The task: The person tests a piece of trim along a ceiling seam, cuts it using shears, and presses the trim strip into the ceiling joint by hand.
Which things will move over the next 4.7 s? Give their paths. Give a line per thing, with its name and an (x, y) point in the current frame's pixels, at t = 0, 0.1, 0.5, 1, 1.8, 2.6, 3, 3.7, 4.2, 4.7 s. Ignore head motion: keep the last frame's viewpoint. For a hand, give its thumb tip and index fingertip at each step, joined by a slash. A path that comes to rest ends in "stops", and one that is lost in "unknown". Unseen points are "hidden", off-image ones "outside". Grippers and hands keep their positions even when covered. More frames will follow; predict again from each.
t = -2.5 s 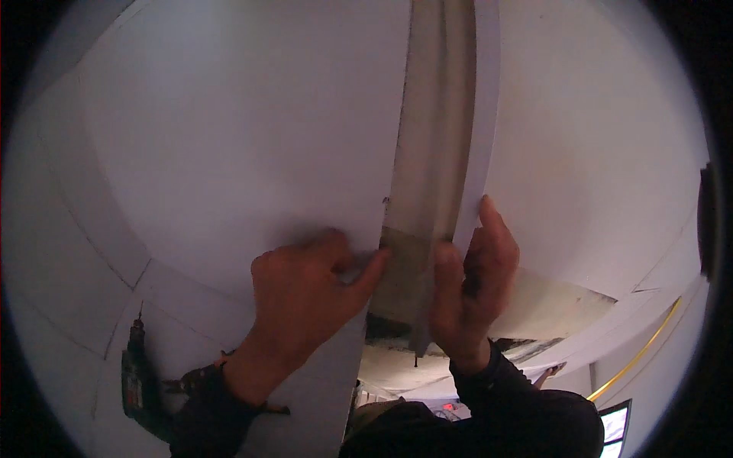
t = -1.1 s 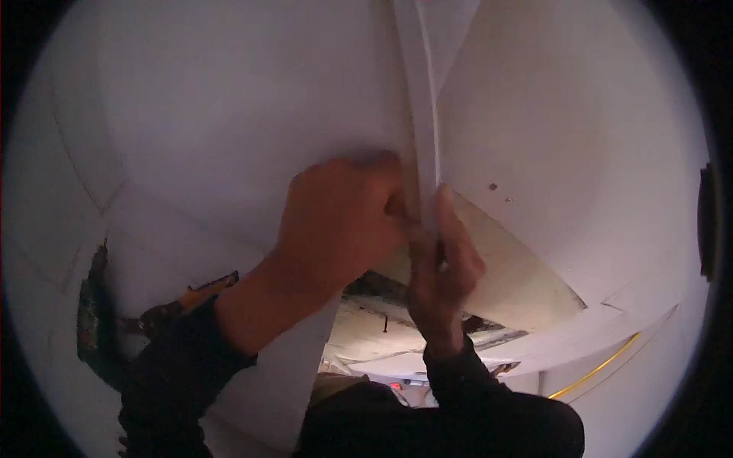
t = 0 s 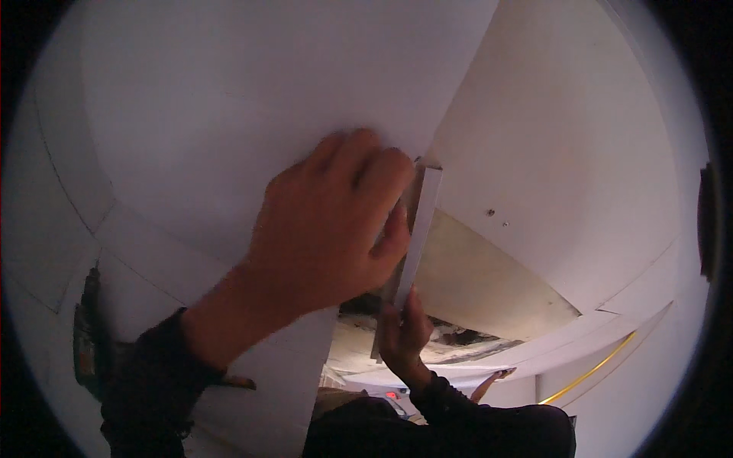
white plastic trim strip: (415, 246) (415, 247) (419, 263) (415, 266) (413, 211) (435, 164) (438, 160) (450, 133) (456, 140) (455, 148)
left hand: (388, 205)/(400, 177) (395, 178)/(425, 157) (437, 155)/(464, 155) (449, 152)/(472, 153) (372, 207)/(373, 183) (375, 308)/(349, 305) (377, 306)/(347, 305) (394, 272)/(373, 267) (393, 277)/(375, 270) (401, 275)/(382, 269)
right hand: (385, 306)/(405, 286) (385, 306)/(406, 285) (397, 308)/(416, 289) (391, 302)/(416, 278) (376, 277)/(407, 242) (403, 211)/(443, 168) (411, 218)/(448, 167) outside (528, 8)/(519, 4) (515, 2)/outside

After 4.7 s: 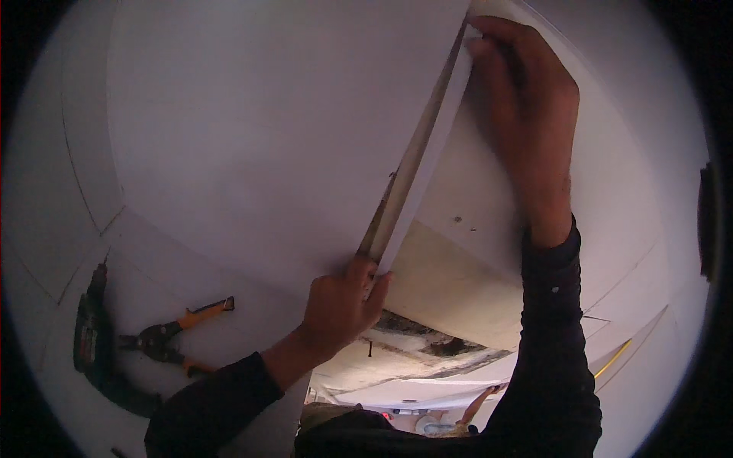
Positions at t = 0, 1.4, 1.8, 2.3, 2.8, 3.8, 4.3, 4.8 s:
white plastic trim strip: (427, 167) (435, 165) (429, 195) (427, 177) (425, 215) (426, 195) (420, 198) (431, 182)
left hand: (387, 281)/(370, 275) (383, 280)/(369, 274) (391, 314)/(376, 304) (376, 293)/(360, 285) (390, 308)/(376, 301) (388, 223)/(368, 221) (383, 222)/(365, 225) (381, 226)/(368, 225)
right hand: (472, 45)/(479, 22) (456, 77)/(483, 26) (438, 132)/(460, 69) (435, 134)/(480, 66) (415, 186)/(456, 125) (404, 198)/(452, 153) (401, 206)/(443, 158) (420, 195)/(446, 150)

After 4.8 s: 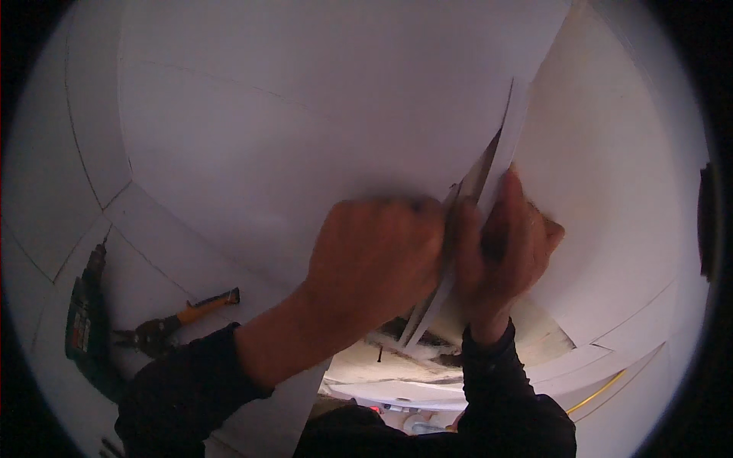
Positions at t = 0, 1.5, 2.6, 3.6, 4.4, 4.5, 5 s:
white plastic trim strip: (484, 200) (467, 224) (481, 207) (454, 262) (443, 181) (434, 169) (401, 143)
left hand: (423, 241)/(409, 238) (235, 256)/(228, 249) (200, 292)/(197, 274) (254, 243)/(278, 227) (315, 246)/(349, 234) (337, 235)/(374, 224) (354, 233)/(395, 223)
right hand: (469, 211)/(508, 169) (416, 307)/(446, 282) (432, 261)/(472, 226) (430, 255)/(478, 231) (400, 274)/(445, 239) (399, 273)/(441, 241) (401, 273)/(434, 246)

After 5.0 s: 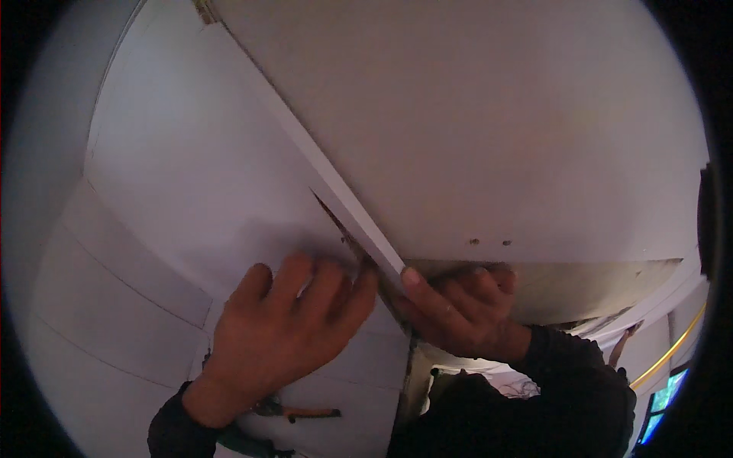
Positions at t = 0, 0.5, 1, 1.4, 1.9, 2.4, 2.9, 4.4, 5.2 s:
white plastic trim strip: (334, 191) (414, 163) (381, 178) (373, 179) (345, 182) (277, 222) (298, 214) (424, 317) (415, 277)
left hand: (325, 297)/(356, 273) (386, 294)/(421, 269) (361, 310)/(386, 281) (354, 309)/(372, 283) (334, 289)/(375, 267) (312, 292)/(344, 277) (308, 297)/(350, 281) (332, 312)/(331, 309) (377, 369)/(366, 358)
right hand: (411, 298)/(409, 272) (456, 292)/(467, 264) (447, 306)/(443, 273) (430, 310)/(425, 280) (433, 307)/(428, 277) (418, 341)/(421, 326) (428, 353)/(439, 347) (450, 360)/(455, 350) (418, 342)/(421, 313)

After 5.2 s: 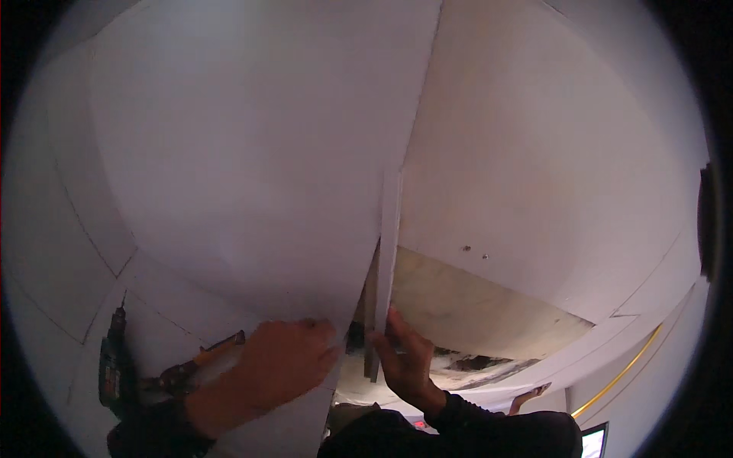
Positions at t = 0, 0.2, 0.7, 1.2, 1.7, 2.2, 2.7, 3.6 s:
white plastic trim strip: (386, 269) (399, 238) (404, 219) (414, 209) (429, 189) (423, 194) (413, 208) (436, 190)
left hand: (338, 353)/(324, 340) (365, 362)/(346, 354) (379, 343)/(357, 343) (386, 339)/(360, 349) (395, 336)/(373, 352) (391, 331)/(369, 342) (347, 347)/(339, 345) (396, 285)/(369, 292)
right hand: (373, 335)/(387, 304) (378, 320)/(395, 283) (375, 313)/(399, 264) (384, 306)/(402, 259) (411, 260)/(416, 215) (397, 257)/(419, 201) (393, 259)/(413, 201) (364, 350)/(368, 346)

